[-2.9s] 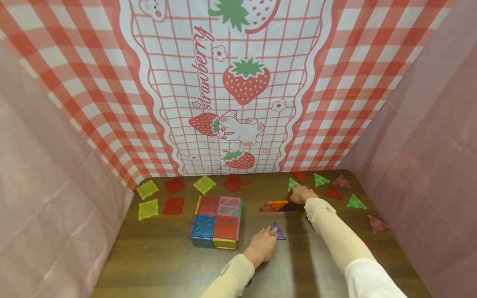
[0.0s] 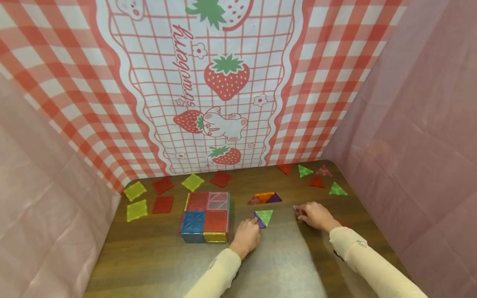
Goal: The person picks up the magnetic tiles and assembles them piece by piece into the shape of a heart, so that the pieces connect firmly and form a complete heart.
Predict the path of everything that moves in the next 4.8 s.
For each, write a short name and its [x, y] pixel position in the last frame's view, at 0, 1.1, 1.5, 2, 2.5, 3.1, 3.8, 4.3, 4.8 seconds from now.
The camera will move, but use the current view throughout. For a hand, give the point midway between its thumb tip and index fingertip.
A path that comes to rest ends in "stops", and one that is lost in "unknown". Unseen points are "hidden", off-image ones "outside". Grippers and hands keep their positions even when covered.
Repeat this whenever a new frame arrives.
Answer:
pink triangle tile: [298, 211] [279, 219] [280, 212] stops
left hand: [260, 232] [263, 226] [262, 219] [259, 210] [261, 210] [259, 211] [260, 211] [258, 213] [257, 215]
right hand: [301, 213] [281, 218] [280, 215] [276, 209] [278, 208] [278, 208] [279, 208] [296, 208] [334, 224]

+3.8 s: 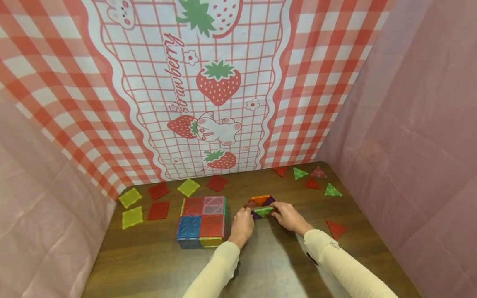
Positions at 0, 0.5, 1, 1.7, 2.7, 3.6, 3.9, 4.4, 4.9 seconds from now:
red triangle tile: [335, 229] [335, 229] [331, 224] [273, 236] [261, 238] stops
red triangle tile: [280, 171] [280, 171] [280, 171] [280, 171] [280, 171] [281, 175] [291, 186] [301, 203] [295, 218]
left hand: [256, 213] [253, 215] [253, 218] [273, 238] [270, 243] [268, 242] stops
right hand: [274, 210] [292, 210] [329, 225] [276, 235] [295, 202] [282, 185] [292, 195] [306, 214] [302, 217]

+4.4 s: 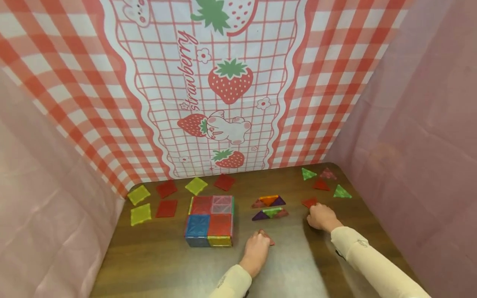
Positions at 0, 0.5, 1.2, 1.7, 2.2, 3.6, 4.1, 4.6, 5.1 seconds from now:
red triangle tile: [310, 204] [304, 219] [274, 237] stops
green triangle tile: [341, 192] [341, 192] [341, 192] [341, 192] [340, 189] [307, 223] [286, 236] stops
right hand: [315, 215] [311, 218] [281, 234] [299, 227] [335, 196] [306, 221] [286, 232] [285, 237] [287, 233]

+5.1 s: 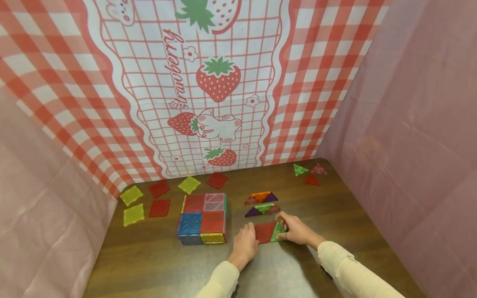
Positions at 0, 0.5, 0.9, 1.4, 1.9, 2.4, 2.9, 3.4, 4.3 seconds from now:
red triangle tile: [256, 237] [254, 223] stops
red triangle tile: [265, 231] [264, 221] stops
green triangle tile: [278, 232] [276, 220] stops
red triangle tile: [312, 180] [312, 180] [312, 180] [312, 180] [312, 180] [309, 181] [311, 188] [308, 205] [284, 246]
left hand: [260, 235] [257, 223] [257, 222] [256, 222] [255, 224] [256, 224] [255, 223] [258, 230] [285, 247]
right hand: [279, 228] [280, 218] [279, 217] [280, 217] [301, 198] [308, 184] [312, 199] [311, 206] [294, 243]

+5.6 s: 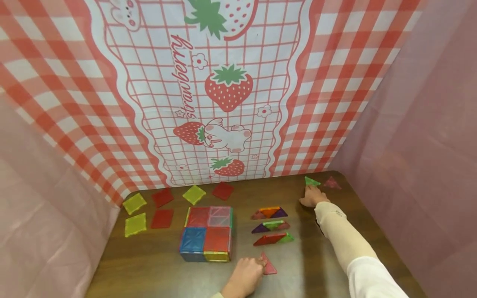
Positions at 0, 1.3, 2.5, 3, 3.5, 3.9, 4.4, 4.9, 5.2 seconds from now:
red triangle tile: [267, 266] [272, 269] [274, 269] stops
green triangle tile: [311, 182] [315, 246] [282, 261] stops
pink triangle tile: [332, 183] [332, 183] [332, 183] [332, 183] [330, 182] [330, 184] [332, 209] [323, 232] [309, 251]
left hand: [267, 271] [272, 270] [272, 270] [276, 270] stops
right hand: [308, 194] [316, 244] [290, 255] [327, 207] [329, 190] [327, 193] [333, 212] [327, 233] [312, 250]

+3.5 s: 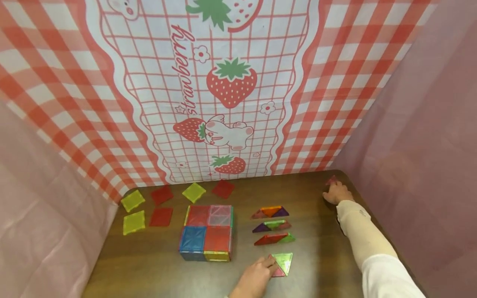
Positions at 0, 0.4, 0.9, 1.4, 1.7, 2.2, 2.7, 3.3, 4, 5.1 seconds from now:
red triangle tile: [277, 270] [276, 270] [276, 269] [277, 268] [278, 269] [278, 269] [274, 269] [275, 269] [271, 260] [267, 260]
pink triangle tile: [332, 181] [333, 183] [335, 208] [326, 232] [311, 252] [298, 265] [297, 269] [296, 271] [301, 259] [299, 260]
left hand: [278, 271] [276, 271] [276, 269] [277, 269] [278, 269] [279, 270] [275, 265] [275, 268] [271, 261] [164, 218]
right hand: [331, 190] [329, 193] [336, 212] [329, 233] [314, 250] [301, 261] [298, 265] [298, 267] [296, 258] [295, 259]

